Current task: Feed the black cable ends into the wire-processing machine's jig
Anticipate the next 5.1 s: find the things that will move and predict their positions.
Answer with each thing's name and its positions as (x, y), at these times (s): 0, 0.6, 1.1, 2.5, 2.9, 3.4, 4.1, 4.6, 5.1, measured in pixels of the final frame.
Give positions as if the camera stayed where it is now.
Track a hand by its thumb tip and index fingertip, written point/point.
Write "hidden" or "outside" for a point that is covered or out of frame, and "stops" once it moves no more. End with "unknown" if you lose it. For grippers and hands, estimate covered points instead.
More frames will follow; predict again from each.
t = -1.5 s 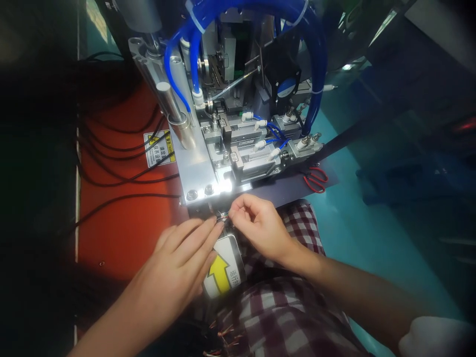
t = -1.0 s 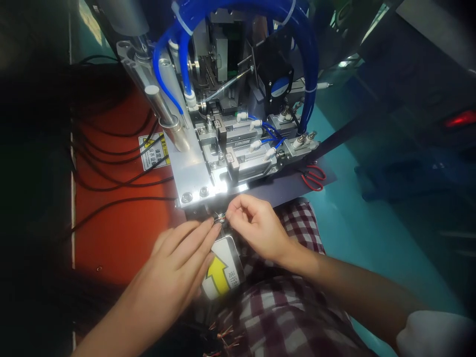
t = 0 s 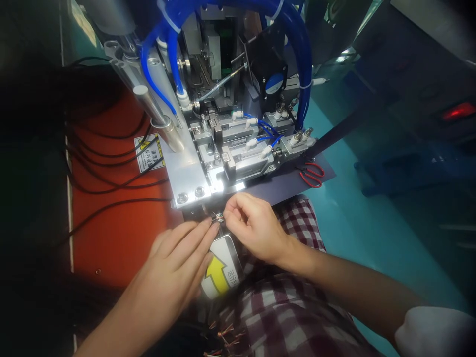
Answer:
left hand: (207, 256)/(225, 225) (191, 260)/(221, 236) (186, 263)/(219, 234) (201, 257)/(220, 235) (199, 259)/(220, 236) (199, 258)/(217, 235) (187, 263)/(209, 237) (175, 251)/(198, 228) (170, 248)/(196, 229)
right hand: (230, 213)/(231, 222) (227, 216)/(229, 221) (229, 216)/(230, 221) (225, 212)/(226, 219) (228, 207)/(226, 214) (222, 214)/(222, 219) (229, 206)/(227, 219) stops

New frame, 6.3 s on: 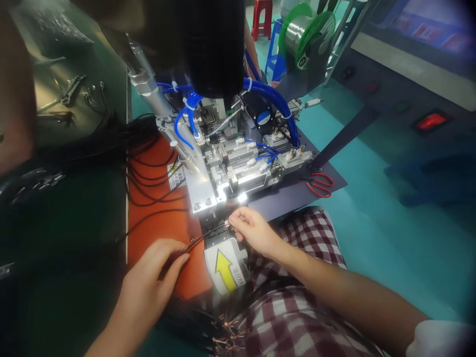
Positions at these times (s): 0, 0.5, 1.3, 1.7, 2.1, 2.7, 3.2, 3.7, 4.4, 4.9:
black cable with stripped end: (193, 245) (190, 240) (181, 222) (158, 234) stops
black cable with stripped end: hidden hidden hidden hidden (171, 320) (133, 273) (234, 247) (232, 244) (227, 242) (228, 246)
left hand: (184, 253)/(186, 251) (172, 269)/(182, 246) (166, 247)/(176, 223) (113, 263)/(134, 232) (131, 309)/(146, 317) (123, 284)/(118, 292) (236, 254)/(240, 255) (235, 253)/(236, 247) (229, 247)/(225, 247) (232, 252)/(225, 255)
right hand: (227, 218)/(232, 226) (261, 219)/(261, 229) (250, 301)/(257, 306) (230, 335)/(233, 337) (223, 353)/(230, 356) (226, 284)/(218, 259) (258, 219)/(250, 232) (236, 240)/(240, 246) (230, 239)/(235, 242) (226, 245)/(231, 245)

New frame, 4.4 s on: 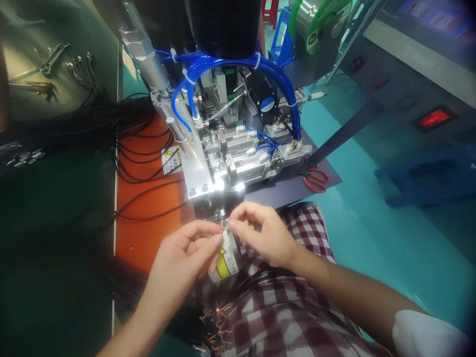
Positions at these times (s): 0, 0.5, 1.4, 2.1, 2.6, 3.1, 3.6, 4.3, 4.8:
black cable with stripped end: (222, 230) (223, 234) (222, 233) (219, 253) (227, 244) (225, 240) stops
left hand: (224, 235)/(220, 235) (227, 239)/(220, 242) (223, 238)/(220, 229) (231, 257)/(225, 259) (235, 246)/(228, 248) (230, 245)/(224, 247) (231, 243)/(224, 243) stops
right hand: (226, 227)/(230, 230) (221, 233)/(227, 232) (228, 224)/(231, 235) (218, 250)/(220, 254) (231, 240)/(224, 236) (230, 240)/(223, 240) (234, 240)/(228, 243) (231, 243)/(235, 241) (227, 238)/(233, 240)

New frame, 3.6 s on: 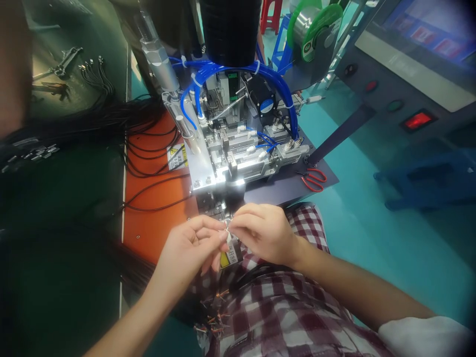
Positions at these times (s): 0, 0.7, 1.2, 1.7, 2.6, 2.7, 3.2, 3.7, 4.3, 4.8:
left hand: (231, 231)/(225, 232) (232, 231)/(226, 231) (230, 231)/(224, 229) (224, 226)/(218, 232) (223, 226)/(219, 238) stops
right hand: (234, 228)/(229, 231) (231, 231)/(234, 230) (227, 225)/(233, 229) (228, 232)/(232, 240) (225, 225)/(230, 230) (222, 223)/(231, 229) (219, 228)/(231, 231) (220, 228)/(231, 232) (227, 222)/(230, 233) (225, 228)/(232, 234)

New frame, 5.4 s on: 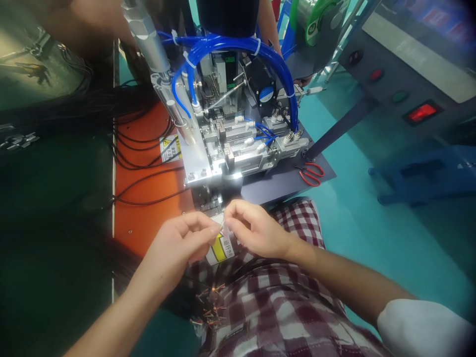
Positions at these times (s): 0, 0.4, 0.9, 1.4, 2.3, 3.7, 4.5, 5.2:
black cable with stripped end: (220, 225) (224, 236) (217, 224) (215, 219) (215, 217) stops
left hand: (223, 225)/(214, 238) (230, 238)/(220, 245) (221, 225)/(214, 235) (216, 221)/(211, 231) (218, 216)/(212, 228) (216, 215)/(212, 226) (213, 211)/(209, 223) (218, 213)/(212, 227)
right hand: (226, 223)/(230, 228) (222, 229)/(227, 235) (215, 226)/(223, 226) (214, 223)/(223, 225) (219, 209)/(227, 223) (216, 220)/(219, 221) (214, 219)/(219, 222) (221, 215)/(219, 218)

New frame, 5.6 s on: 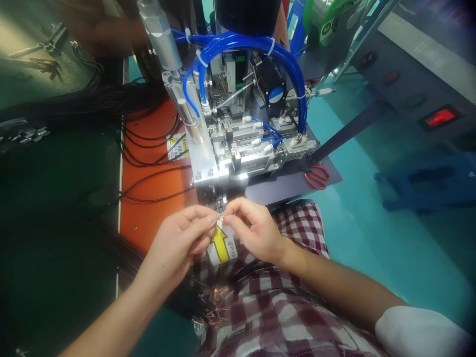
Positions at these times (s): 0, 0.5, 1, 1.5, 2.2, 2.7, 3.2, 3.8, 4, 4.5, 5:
black cable with stripped end: (218, 216) (218, 215) (218, 217) (218, 216) (221, 219) (220, 219) (221, 220) (226, 225) (224, 225) (226, 224) (224, 221)
left hand: (222, 213)/(215, 227) (221, 213)/(216, 224) (220, 214)/(216, 224) (219, 214)/(215, 225) (224, 218)/(220, 230) (224, 216)/(219, 226) (223, 217)/(220, 228) (229, 226)/(224, 230) (226, 225)/(221, 229) (225, 227)/(222, 224) (228, 222)/(222, 227)
right hand: (224, 218)/(225, 222) (228, 219)/(228, 227) (228, 217)/(229, 219) (222, 218)/(225, 220) (227, 220)/(226, 220) (223, 221)/(228, 224) (226, 226)/(231, 233) (231, 223)/(234, 228) (233, 219)/(232, 221) (233, 223)/(234, 230) (228, 221)/(229, 222)

